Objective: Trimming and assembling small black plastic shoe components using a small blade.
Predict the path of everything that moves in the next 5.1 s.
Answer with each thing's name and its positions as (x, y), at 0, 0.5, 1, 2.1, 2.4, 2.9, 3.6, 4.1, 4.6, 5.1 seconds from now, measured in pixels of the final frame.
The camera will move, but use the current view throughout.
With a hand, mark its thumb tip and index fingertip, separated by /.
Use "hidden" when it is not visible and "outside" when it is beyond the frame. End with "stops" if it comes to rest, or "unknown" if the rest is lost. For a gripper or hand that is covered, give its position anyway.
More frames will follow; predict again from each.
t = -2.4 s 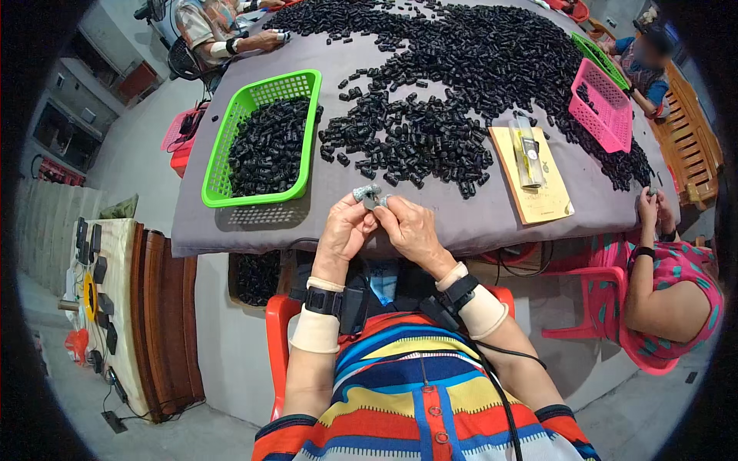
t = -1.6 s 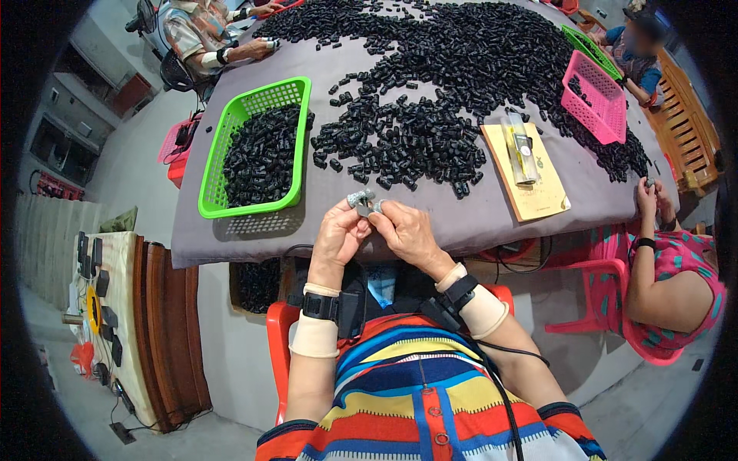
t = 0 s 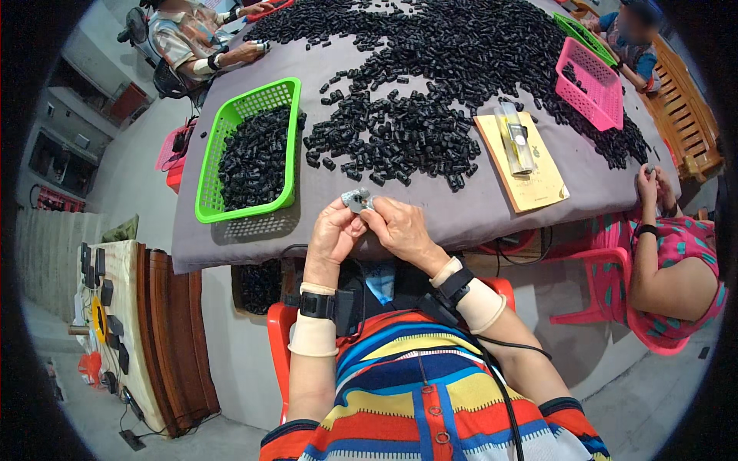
small trimming blade: (364, 204) (384, 184) (384, 185) (384, 186) (379, 188) (364, 206) stops
small black plastic component: hidden hidden (354, 173) (380, 200) (368, 201) (359, 201) stops
left hand: (354, 207)/(361, 195) (299, 165)/(294, 151) (354, 172)/(347, 171) (376, 203)/(377, 198) (365, 199)/(367, 189) (354, 200)/(360, 190) stops
right hand: (367, 213)/(377, 214) (389, 194)/(395, 206) (390, 193)/(390, 206) (393, 190)/(393, 206) (387, 193)/(394, 209) (371, 212)/(382, 215) (369, 212)/(379, 216) (365, 213)/(377, 216) unknown

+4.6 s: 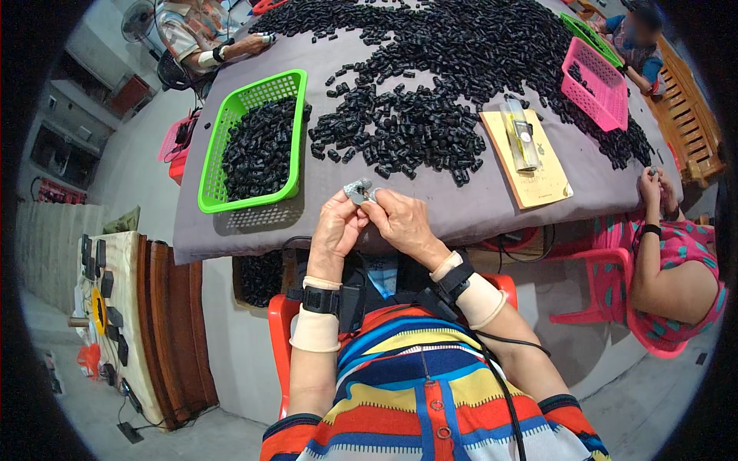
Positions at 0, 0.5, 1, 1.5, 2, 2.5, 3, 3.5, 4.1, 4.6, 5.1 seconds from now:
small trimming blade: (365, 196) (365, 195) (366, 197) (366, 192) (386, 179) (398, 177) (400, 178) (399, 176) (385, 177) (370, 194) (368, 195)
small black plastic component: (360, 190) (359, 190) (361, 192) (361, 189) (322, 170) hidden hidden hidden hidden hidden hidden
small black plastic component: hidden hidden hidden hidden hidden hidden (381, 170) (385, 189) (367, 188) stops
left hand: (358, 194)/(365, 184) (357, 194)/(364, 183) (358, 195)/(365, 184) (358, 193)/(365, 183) (323, 171)/(322, 159) (355, 164)/(360, 153) (386, 172)/(374, 169) (385, 193)/(384, 191) (362, 185)/(364, 174) (355, 190)/(362, 178) (357, 192)/(363, 178)

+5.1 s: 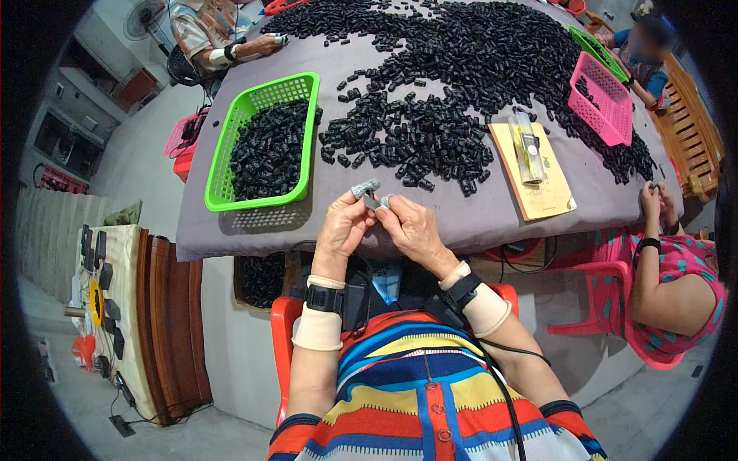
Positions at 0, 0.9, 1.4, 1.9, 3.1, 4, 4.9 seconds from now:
small trimming blade: (376, 202) (392, 187) (377, 200) (376, 202) (375, 200) (376, 201) (407, 183)
left hand: (365, 198)/(371, 184) (372, 202)/(374, 187) (366, 197)/(371, 183) (367, 201)/(372, 186) (367, 201)/(374, 188) (369, 202)/(376, 190) (331, 157)/(329, 140)
right hand: (382, 210)/(391, 213) (386, 199)/(402, 204) (388, 203)/(397, 210) (383, 210)/(391, 213) (378, 208)/(387, 212) (380, 209)/(390, 212) (409, 188)/(409, 204)

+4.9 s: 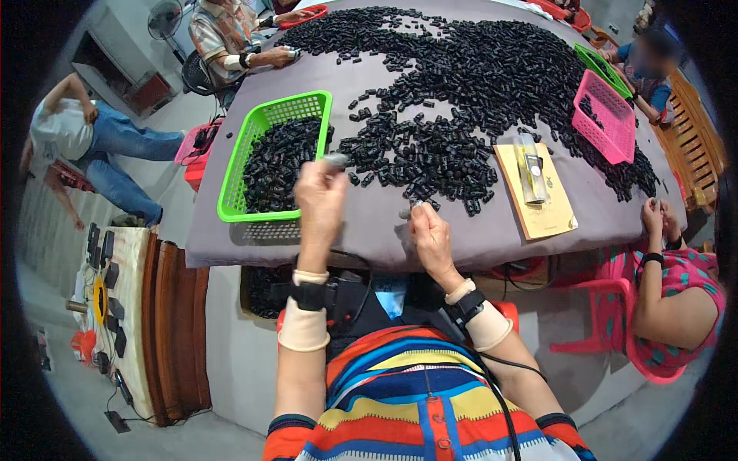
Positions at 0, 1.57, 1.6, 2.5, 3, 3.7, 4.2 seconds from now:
small trimming blade: (413, 203) (389, 214) (387, 216) (382, 220) (388, 215) (389, 215) (383, 223)
left hand: (341, 176)/(339, 159) (374, 213)/(379, 200) (373, 213)/(379, 201) (371, 215)/(378, 201) (371, 220)/(378, 208) stops
right hand: (415, 208)/(415, 223) (398, 219)/(406, 228) (396, 221)/(405, 229) (387, 228)/(396, 231) (394, 223)/(404, 230) (395, 223)/(408, 231) (389, 231)/(397, 232)

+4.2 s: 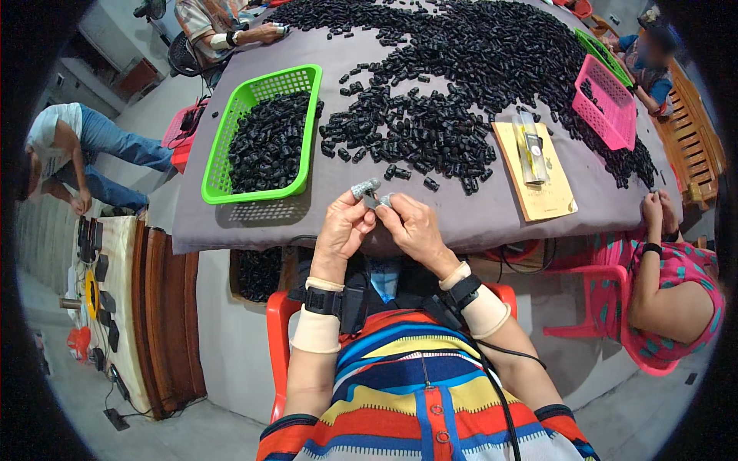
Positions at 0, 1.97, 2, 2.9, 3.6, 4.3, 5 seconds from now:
small trimming blade: (376, 201) (376, 199) (376, 199) (375, 195) (406, 180) (411, 176) (403, 184)
small black plastic component: (390, 172) (390, 172) (390, 172) (390, 172) (390, 172) (382, 184) (392, 188)
left hand: (366, 198)/(372, 183) (366, 201)/(373, 188) (366, 202)/(373, 188) (366, 200)/(373, 188) (339, 155)/(338, 144) (382, 187)/(379, 183) (386, 198)/(388, 187)
right hand: (383, 209)/(390, 210) (380, 209)/(390, 212) (380, 209)/(390, 213) (382, 203)/(392, 210) (406, 188)/(410, 203) (412, 183)/(411, 202) (393, 193)/(406, 200)

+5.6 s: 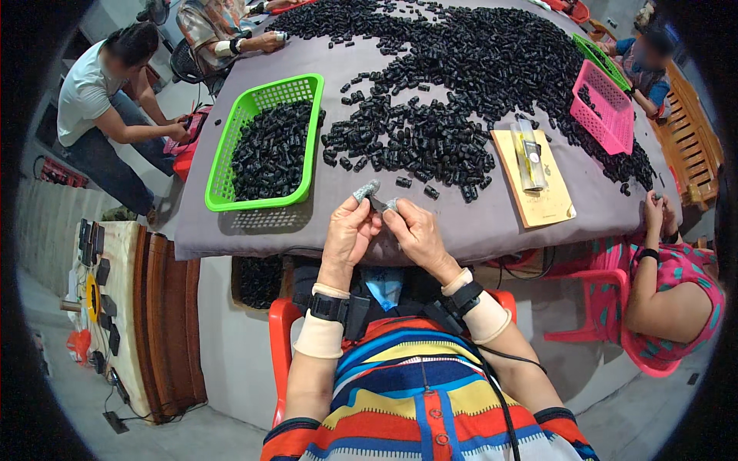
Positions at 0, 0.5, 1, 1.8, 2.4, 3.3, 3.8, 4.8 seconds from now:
small trimming blade: (382, 205) (378, 208) (379, 206) (377, 205) (378, 205) (378, 206) (395, 192) (413, 187)
left hand: (365, 200)/(375, 187) (367, 203)/(375, 191) (367, 203)/(376, 192) (367, 207)/(375, 191) (368, 205)/(377, 190) (369, 210)/(376, 192) (369, 206)/(375, 195) (402, 188)/(401, 178)
right hand: (389, 213)/(398, 218) (385, 217)/(393, 219) (384, 216)/(391, 218) (379, 216)/(389, 221) (378, 215)/(387, 219) (379, 217)/(390, 220) (398, 201)/(404, 214) (416, 194)/(411, 212)

